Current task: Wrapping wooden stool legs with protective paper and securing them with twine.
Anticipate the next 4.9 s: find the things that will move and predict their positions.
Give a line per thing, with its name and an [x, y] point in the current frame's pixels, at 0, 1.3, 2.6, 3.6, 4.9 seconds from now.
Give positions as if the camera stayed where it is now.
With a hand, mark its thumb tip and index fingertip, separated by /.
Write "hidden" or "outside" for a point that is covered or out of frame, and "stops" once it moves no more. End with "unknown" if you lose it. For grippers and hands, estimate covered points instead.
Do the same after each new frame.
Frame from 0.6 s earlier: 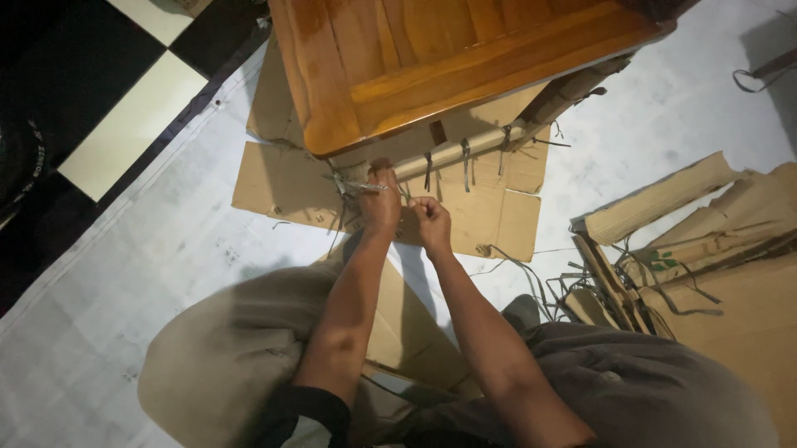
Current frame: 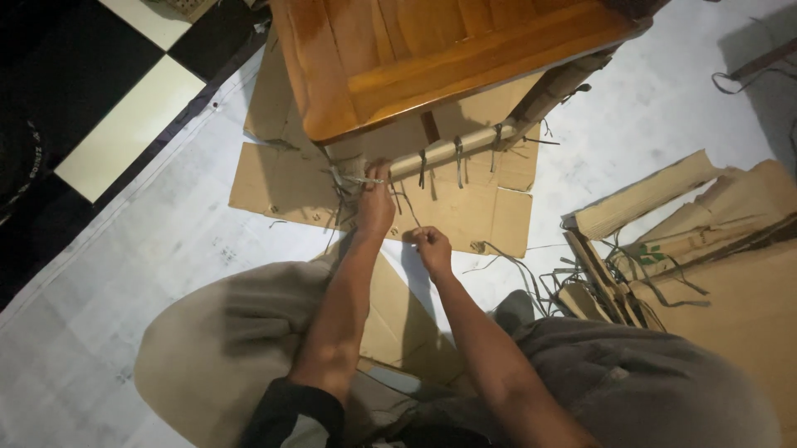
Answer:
varnished wooden stool: [442, 65] [442, 65] [448, 47] [474, 32] [490, 22]
flat brown cardboard sheet: [394, 149] [394, 149] [394, 149] [419, 139] [431, 147]
left hand: [385, 186]/[385, 159] [396, 230]/[396, 229] [313, 43]/[277, 29] [390, 62]/[365, 74] [406, 0]/[406, 4]
right hand: [417, 234]/[414, 233] [429, 227]/[427, 228] [532, 89]/[586, 71] [603, 51]/[647, 16] [597, 97]/[634, 68]

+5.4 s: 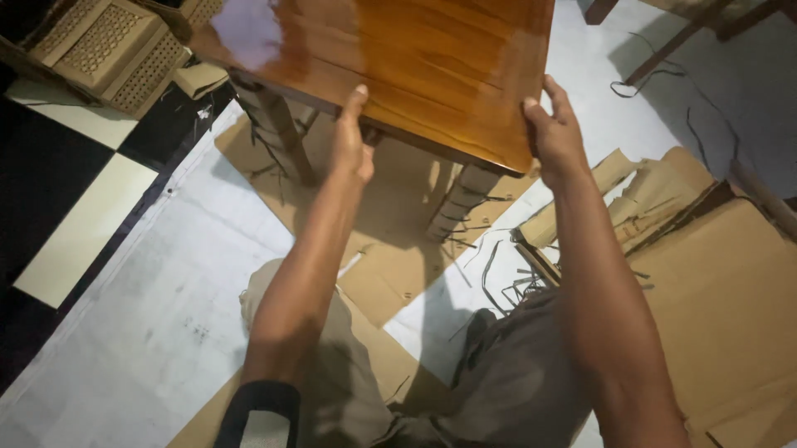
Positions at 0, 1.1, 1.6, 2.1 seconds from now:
varnished wooden stool: [392, 81] [412, 92] [412, 85] [425, 87]
left hand: [362, 93]/[365, 96] [424, 133]/[387, 161] [489, 196]/[487, 180] [563, 246]/[545, 249]
right hand: [530, 104]/[542, 78] [569, 109]/[575, 103] [562, 132]/[580, 113] [658, 191]/[653, 181]

